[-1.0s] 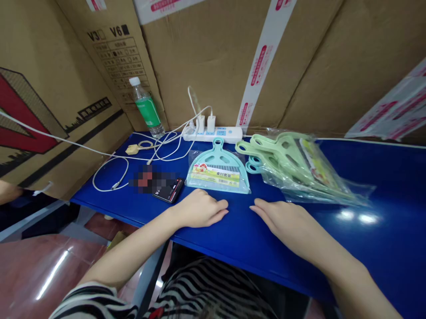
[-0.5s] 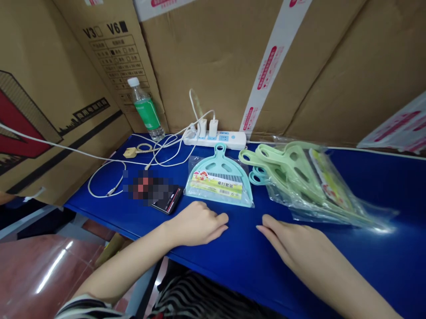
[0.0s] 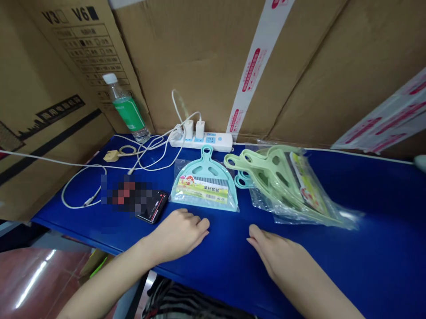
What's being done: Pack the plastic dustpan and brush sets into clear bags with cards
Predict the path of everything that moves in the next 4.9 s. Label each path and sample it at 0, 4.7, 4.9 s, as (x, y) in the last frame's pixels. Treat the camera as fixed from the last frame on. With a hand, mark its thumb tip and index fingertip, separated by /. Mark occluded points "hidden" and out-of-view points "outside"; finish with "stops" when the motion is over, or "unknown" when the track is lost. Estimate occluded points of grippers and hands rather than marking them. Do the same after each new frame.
left hand: (206, 230)/(198, 234) (191, 217)/(202, 211) (190, 203)/(202, 189)
right hand: (250, 231)/(253, 247) (307, 274)/(282, 240) (237, 206)/(223, 175)

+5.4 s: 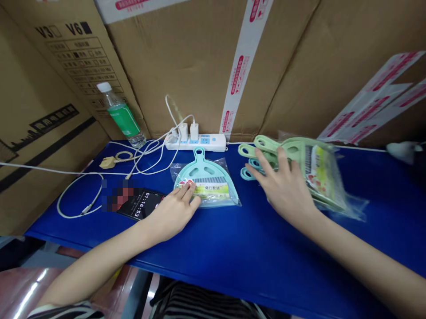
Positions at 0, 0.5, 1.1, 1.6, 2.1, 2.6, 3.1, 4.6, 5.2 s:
light blue dustpan: (206, 180) (224, 192) (225, 191) (224, 190) (226, 198) (226, 207) (226, 186) (236, 209) (241, 212)
light blue hand brush: (204, 176) (221, 187) (223, 187) (221, 187) (221, 195) (223, 201) (223, 186) (235, 206) (237, 206)
yellow-green label card: (210, 189) (225, 202) (228, 202) (227, 203) (236, 232) (284, 196) (260, 171) (221, 165) (221, 165)
clear plastic bag: (208, 184) (223, 198) (223, 204) (222, 205) (224, 208) (231, 217) (229, 194) (235, 218) (235, 221)
light green dustpan: (308, 165) (340, 162) (351, 158) stops
green brush with grey bristles: (305, 160) (336, 157) (349, 154) stops
yellow-green label card: (322, 171) (356, 166) hidden hidden hidden hidden hidden hidden hidden
clear plastic bag: (319, 170) (351, 165) (361, 165) stops
light green dustpan: (292, 168) (318, 163) (329, 160) stops
green brush with grey bristles: (289, 165) (316, 159) (327, 157) stops
bagged blue dustpan sets: (266, 176) (303, 171) (332, 179) stops
left hand: (189, 205)/(194, 202) (222, 248)/(214, 233) (213, 223)/(217, 218) (216, 223)/(219, 226) (188, 195)/(204, 187) (186, 190)/(205, 179) (203, 202)/(201, 182) (195, 202)/(203, 199) (188, 211)/(210, 209)
right hand: (259, 180)/(239, 164) (288, 169)/(268, 160) (247, 223)/(244, 231) (233, 217)/(227, 204) (259, 220)/(248, 225) (276, 187)/(277, 185) (257, 163)/(245, 165) (257, 203)/(242, 196) (264, 202)/(245, 195)

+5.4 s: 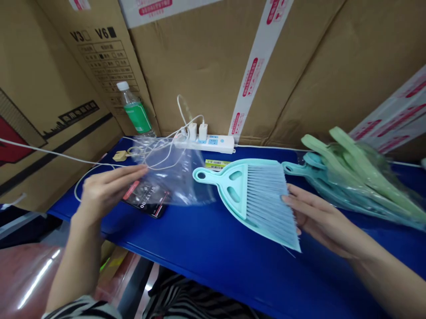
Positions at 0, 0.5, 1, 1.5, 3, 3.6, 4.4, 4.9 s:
light blue dustpan: (252, 197) (232, 214) (233, 209) (268, 190) (263, 153) stops
light blue hand brush: (250, 192) (230, 209) (237, 202) (272, 202) (278, 194) (267, 198) (282, 208) (282, 208)
clear plastic bag: (172, 174) (125, 164) stops
light green dustpan: (370, 169) (370, 169) (370, 169) (370, 169) (370, 169) (370, 169) (370, 169) (372, 157)
green brush with grey bristles: (367, 166) (367, 166) (367, 166) (367, 166) (367, 166) (367, 166) (367, 166) (371, 153)
clear plastic bag: (381, 178) (381, 178) (381, 178) (381, 178) (381, 178) (381, 178) (381, 178) (385, 168)
left hand: (130, 181)/(146, 171) (95, 169)/(111, 164) (205, 214)/(205, 200) (231, 205)/(235, 190) (235, 142)/(240, 134) (208, 175)/(208, 164) (208, 210)/(216, 200) (210, 212)/(218, 209)
right hand: (276, 195)/(262, 191) (257, 209)/(238, 198) (229, 242)/(233, 232) (253, 229)/(260, 231) (267, 214)/(274, 215) (258, 224)/(257, 216) (372, 167)/(368, 166) (392, 167)/(390, 181)

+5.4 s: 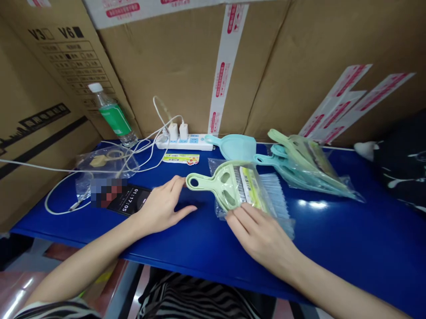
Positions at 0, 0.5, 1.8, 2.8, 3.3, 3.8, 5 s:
light green dustpan: (236, 188) (219, 200) (213, 202) (214, 218) (214, 218) (218, 206) (227, 200)
green brush with grey bristles: (233, 185) (215, 198) (209, 198) (211, 214) (207, 215) (214, 201) (222, 195)
yellow-green label card: (252, 189) (231, 201) (224, 205) (196, 163) (188, 161) stops
clear plastic bag: (250, 195) (225, 207) (221, 207) (225, 225) (223, 226) (223, 211) (111, 163)
left hand: (196, 203)/(190, 183) (192, 205)/(191, 194) (173, 195)/(185, 191) (174, 199)/(188, 197) (184, 206)/(203, 201) (184, 197)/(199, 189) (71, 192)/(96, 169)
right hand: (231, 216)/(227, 221) (233, 230)/(235, 225) (236, 200)/(225, 196) (199, 163)/(191, 157) (223, 194)/(233, 202) (243, 202)/(233, 182) (248, 198)/(242, 176)

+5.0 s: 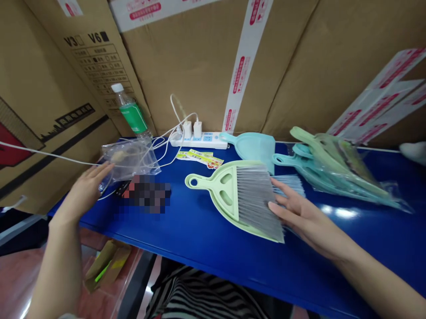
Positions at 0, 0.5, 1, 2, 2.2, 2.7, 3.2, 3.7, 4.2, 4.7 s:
light green dustpan: (243, 198) (244, 206) (245, 197) (258, 146) (262, 147) (265, 149) stops
green brush with grey bristles: (238, 193) (241, 201) (251, 198) (275, 194) (275, 192) (279, 202) stops
light green dustpan: (329, 158) (329, 158) (329, 158) (329, 158) (329, 158) (329, 158) (331, 153) (222, 191) (228, 193) (229, 194)
green brush with grey bristles: (329, 152) (329, 152) (329, 152) (329, 152) (329, 152) (329, 152) (332, 149) (218, 189) (222, 190) (223, 191)
yellow-green label card: (351, 159) (351, 159) (351, 159) (351, 159) (351, 159) (351, 159) (357, 152) (231, 184) (233, 186) (233, 188)
clear plastic bag: (344, 161) (344, 161) (344, 161) (344, 161) (344, 161) (344, 161) (347, 156) (223, 200) (228, 200) (229, 202)
left hand: (96, 183)/(117, 163) (210, 204)/(205, 196) (224, 210)/(216, 199) (239, 139)/(243, 136) (235, 134)/(240, 136) (222, 179)/(222, 177) (203, 200)/(211, 202) (202, 205)/(211, 192) (194, 201)/(209, 192) (197, 203)/(209, 194)
right hand: (267, 197)/(260, 175) (277, 201)/(258, 177) (237, 232)/(246, 229) (251, 213)/(266, 211) (252, 214)/(265, 209) (323, 180)/(321, 181) (354, 174)/(346, 184) (233, 213)/(235, 219) (255, 189)/(251, 190) (256, 192)/(248, 194)

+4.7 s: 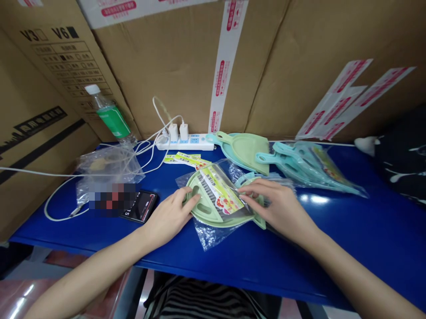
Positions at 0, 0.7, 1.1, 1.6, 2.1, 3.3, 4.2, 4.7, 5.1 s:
light green dustpan: (218, 196) (226, 204) (229, 214) (225, 210) (230, 205) (231, 201) (243, 190) (245, 162) (235, 148)
green brush with grey bristles: (212, 193) (220, 201) (223, 209) (220, 206) (224, 201) (225, 196) (246, 190) (265, 194) (261, 195)
yellow-green label card: (222, 190) (236, 189) (231, 161) (196, 167) stops
clear plastic bag: (218, 204) (225, 212) (228, 221) (226, 217) (233, 211) (111, 164) (120, 162) stops
left hand: (187, 209)/(199, 198) (190, 210)/(203, 201) (194, 216)/(205, 208) (190, 211)/(202, 204) (191, 207)/(201, 201) (78, 187)/(100, 171) (219, 207)/(212, 193) (222, 178)/(218, 169) (217, 137)/(214, 135)
right hand: (243, 193)/(236, 196) (246, 198)/(232, 184) (235, 153)/(218, 148) (214, 156)/(206, 155) (246, 195)/(235, 174) (253, 192)/(246, 165) (236, 223)/(242, 221) (268, 205)/(265, 213) (246, 213)/(259, 213)

